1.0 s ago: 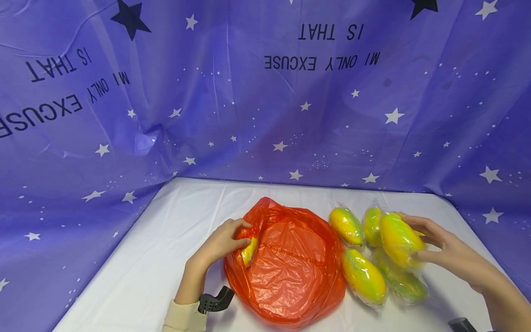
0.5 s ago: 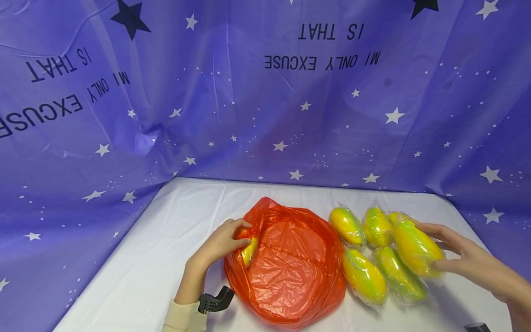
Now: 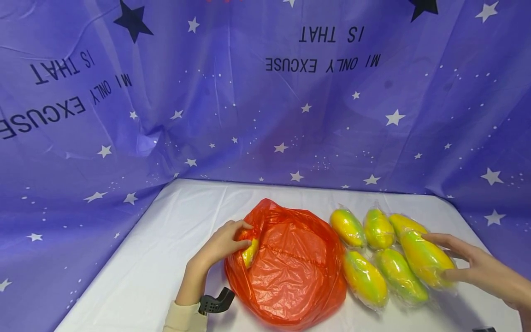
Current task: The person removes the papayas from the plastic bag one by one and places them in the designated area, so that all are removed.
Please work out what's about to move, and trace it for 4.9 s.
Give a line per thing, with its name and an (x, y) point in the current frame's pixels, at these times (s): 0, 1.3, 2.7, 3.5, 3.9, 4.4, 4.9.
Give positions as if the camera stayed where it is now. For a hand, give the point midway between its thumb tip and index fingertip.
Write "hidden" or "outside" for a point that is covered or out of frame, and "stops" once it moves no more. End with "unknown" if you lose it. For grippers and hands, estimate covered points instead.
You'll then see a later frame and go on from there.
plastic-wrapped yellow-green papaya: (428, 261) (433, 271) (429, 274) (429, 272) (428, 268) stops
right hand: (432, 257) (439, 266) (431, 270) (428, 259) (422, 249) (370, 237) (325, 235)

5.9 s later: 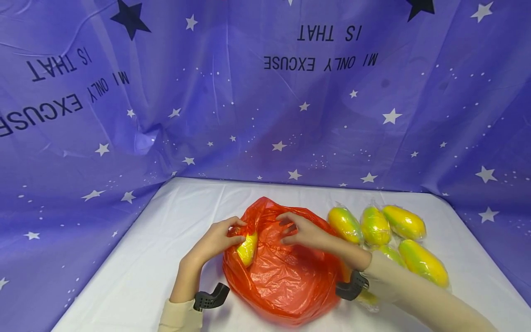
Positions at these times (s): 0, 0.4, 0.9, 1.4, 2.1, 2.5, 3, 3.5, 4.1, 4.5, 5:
plastic-wrapped yellow-green papaya: (246, 247) (246, 247) (246, 247) (247, 247) (248, 248) (254, 245) (267, 245) (286, 243) (303, 239) (319, 241) (337, 244)
right hand: (277, 232) (261, 237) (252, 236) (245, 240) (250, 239) (259, 238) (273, 237) (293, 234) (312, 230) (328, 230) (348, 233)

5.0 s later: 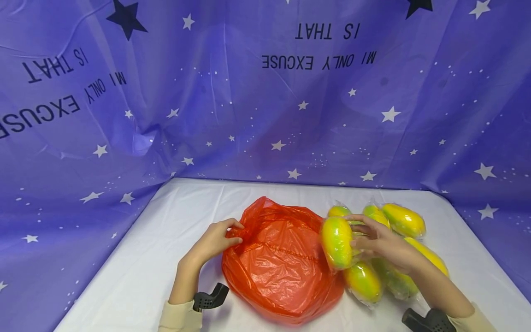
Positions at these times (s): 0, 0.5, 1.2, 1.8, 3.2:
plastic-wrapped yellow-green papaya: (337, 243) (356, 240) (391, 231) (418, 226) hidden
right hand: (348, 231) (368, 229) (405, 224) (440, 221) unknown

